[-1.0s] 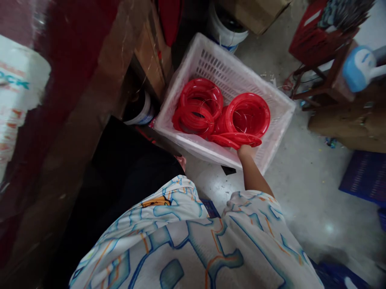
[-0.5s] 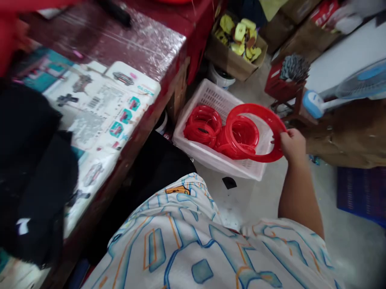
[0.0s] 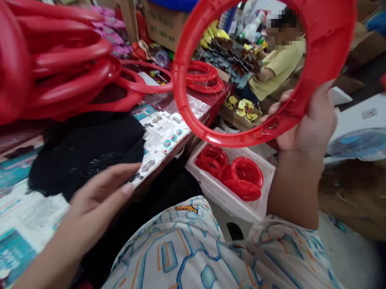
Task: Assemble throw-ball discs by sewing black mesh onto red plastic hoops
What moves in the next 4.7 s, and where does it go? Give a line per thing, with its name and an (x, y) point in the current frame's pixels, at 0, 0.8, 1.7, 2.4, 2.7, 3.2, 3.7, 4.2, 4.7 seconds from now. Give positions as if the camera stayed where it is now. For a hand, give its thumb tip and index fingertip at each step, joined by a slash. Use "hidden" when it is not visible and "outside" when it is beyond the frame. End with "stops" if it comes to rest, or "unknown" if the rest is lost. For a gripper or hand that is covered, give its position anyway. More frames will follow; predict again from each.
red plastic hoop with thin wire: (262, 52) hidden hidden outside outside outside outside outside outside
right hand: (330, 71)/(306, 84) outside outside (33, 223)/(35, 217) (24, 227)/(42, 216) (30, 215)/(42, 207) (36, 213)/(51, 205) (39, 206)/(45, 201) (40, 191)/(44, 193)

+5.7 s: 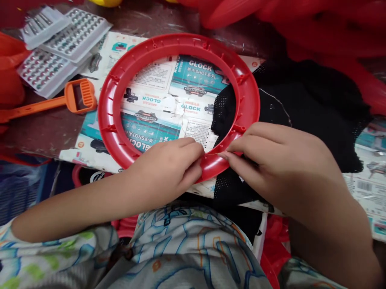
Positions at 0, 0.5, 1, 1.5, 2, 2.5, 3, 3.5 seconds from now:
red plastic hoop with thin wire: (179, 108) (173, 110) (168, 109) (169, 118) (165, 117) (163, 117) (162, 120) (157, 118)
left hand: (195, 157)/(193, 165) (189, 166)/(186, 174) (201, 155)/(200, 162) (195, 168)/(197, 168) (190, 171)/(196, 171) (196, 162)/(197, 167) (192, 173)/(195, 176) (203, 162)/(196, 172)
right hand: (231, 148)/(235, 157) (223, 148)/(220, 158) (222, 147)/(227, 156) (227, 146)/(226, 151) (220, 151)/(223, 159) (226, 150)/(227, 155) (224, 151)/(230, 163) (222, 153)/(226, 163)

